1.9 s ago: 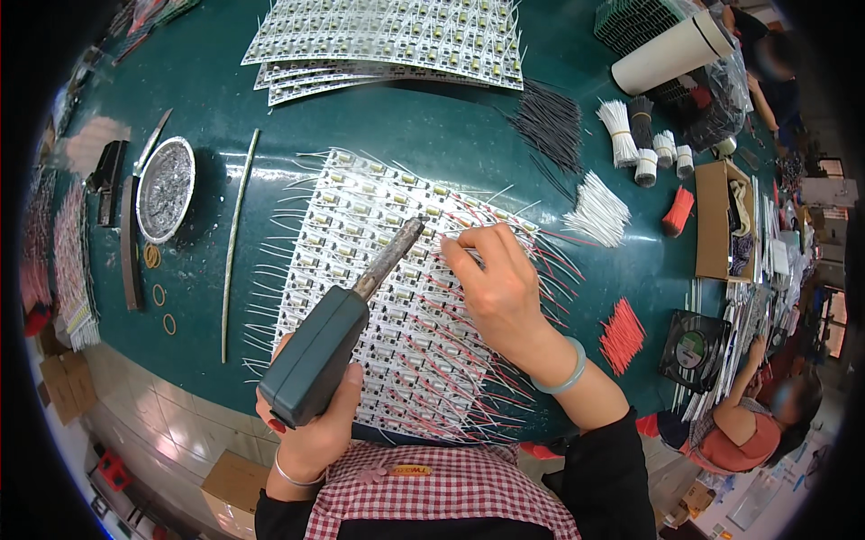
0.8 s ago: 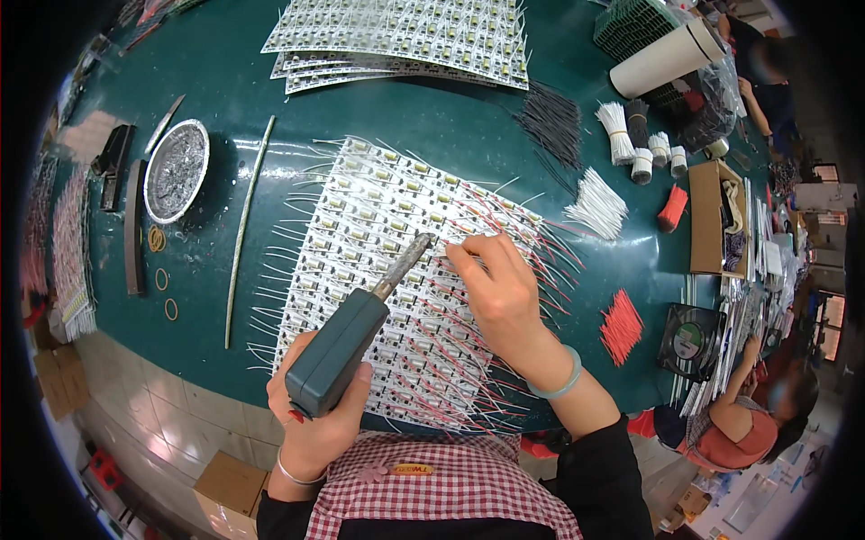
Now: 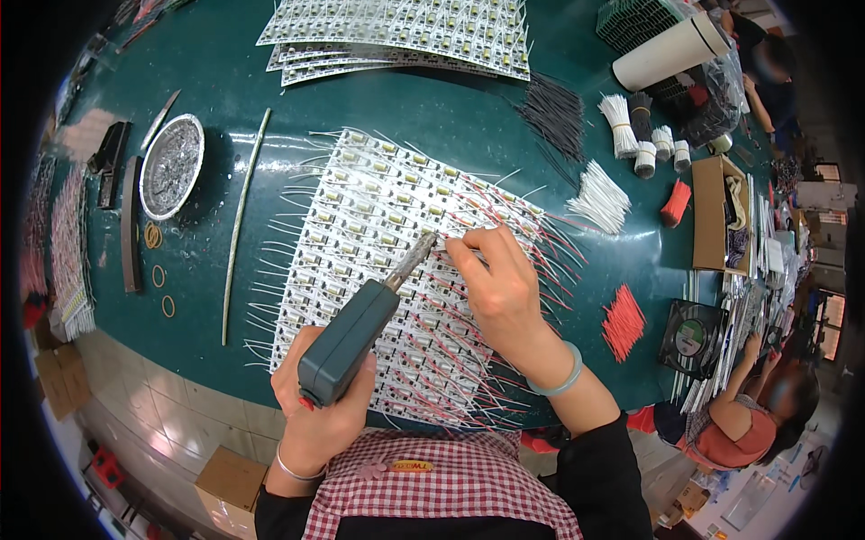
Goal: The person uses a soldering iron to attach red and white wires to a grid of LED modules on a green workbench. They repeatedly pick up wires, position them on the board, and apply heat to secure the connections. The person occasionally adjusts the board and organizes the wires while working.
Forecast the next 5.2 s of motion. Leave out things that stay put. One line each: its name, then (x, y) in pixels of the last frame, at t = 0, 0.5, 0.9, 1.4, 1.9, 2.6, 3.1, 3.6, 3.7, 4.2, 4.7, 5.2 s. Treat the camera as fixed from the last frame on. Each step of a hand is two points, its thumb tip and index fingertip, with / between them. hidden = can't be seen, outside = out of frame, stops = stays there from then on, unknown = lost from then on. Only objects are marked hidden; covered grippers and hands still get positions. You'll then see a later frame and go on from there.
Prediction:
dark green soldering gun: (361, 325) (353, 331) (341, 336) (350, 347) (348, 350) (358, 349) (97, 357) (269, 359) (299, 367) (342, 368) (344, 367) (334, 373)
left hand: (366, 359)/(355, 345) (361, 364)/(347, 343) (353, 369)/(335, 344) (355, 379)/(341, 360) (355, 380)/(345, 366) (359, 379)/(345, 364) (129, 348)/(111, 335) (303, 391)/(268, 358) (326, 396)/(298, 366) (352, 396)/(342, 381) (354, 395)/(345, 383) (348, 399)/(336, 381)
right hand: (465, 269)/(457, 243) (463, 269)/(458, 244) (463, 294)/(456, 261) (457, 291)/(448, 263) (458, 290)/(449, 262) (457, 288)/(449, 262) (455, 287)/(447, 263) (458, 312)/(449, 284) (453, 310)/(444, 283) stops

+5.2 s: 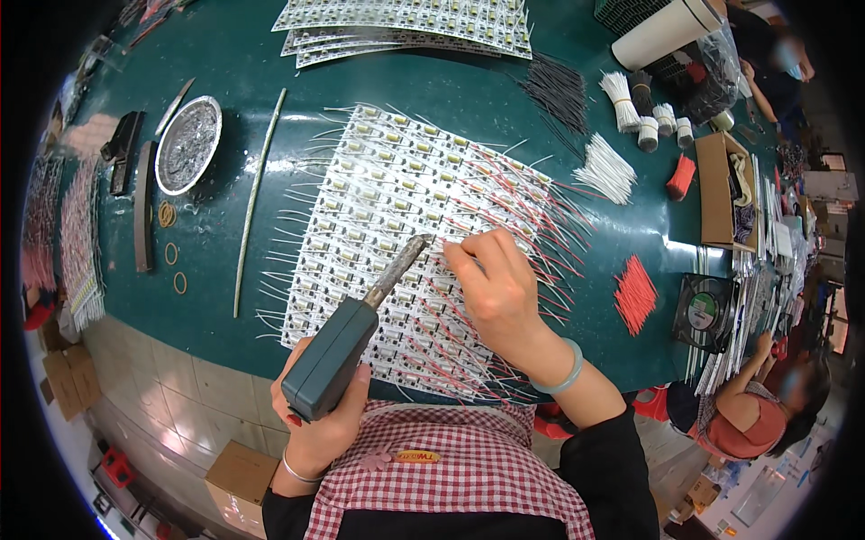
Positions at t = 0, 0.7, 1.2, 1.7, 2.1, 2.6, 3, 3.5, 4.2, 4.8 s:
dark green soldering gun: (346, 342) (350, 355) (358, 354) (346, 360) (342, 367) (349, 372) (352, 370) (338, 378) (335, 385) (347, 384)
left hand: (360, 368)/(348, 349) (358, 384)/(349, 365) (362, 379)/(351, 367) (358, 387)/(347, 370) (356, 393)/(343, 373) (357, 397)/(348, 382) (357, 394)/(349, 383) (353, 404)/(339, 384) (350, 408)/(337, 391) (355, 410)/(346, 395)
right hand: (462, 275)/(453, 247) (456, 290)/(445, 266) (456, 289)/(447, 265) (456, 289)/(447, 265) (451, 307)/(442, 285) (448, 305)/(439, 285) (448, 307)/(439, 284) (449, 305)/(438, 284) (444, 321)/(434, 307) (444, 320)/(432, 304)

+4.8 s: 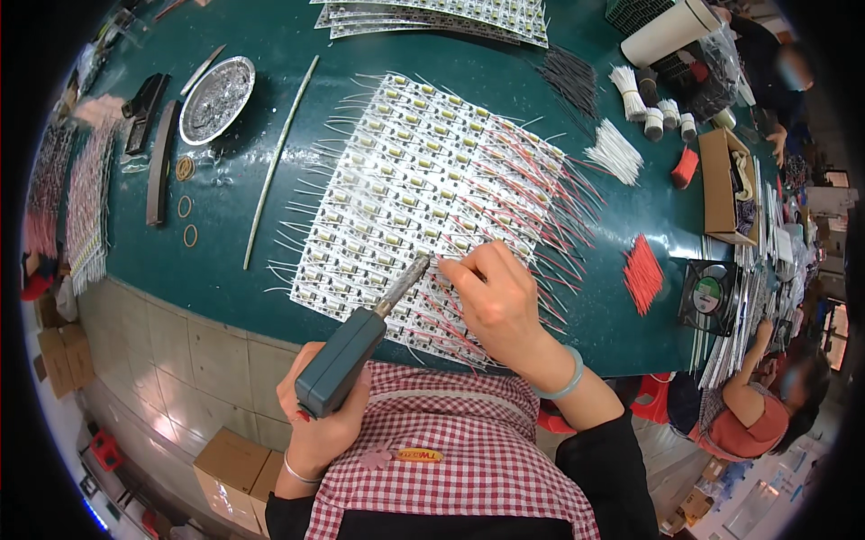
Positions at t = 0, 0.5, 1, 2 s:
dark green soldering gun: (355, 346) (347, 351) (341, 357) (355, 362)
left hand: (361, 375)/(353, 357) (356, 376)/(349, 364) (356, 382)/(344, 363) (359, 388)/(350, 376)
right hand: (459, 284)/(449, 265) (457, 283)/(449, 266) (457, 286)/(449, 270) (450, 297)/(441, 283)

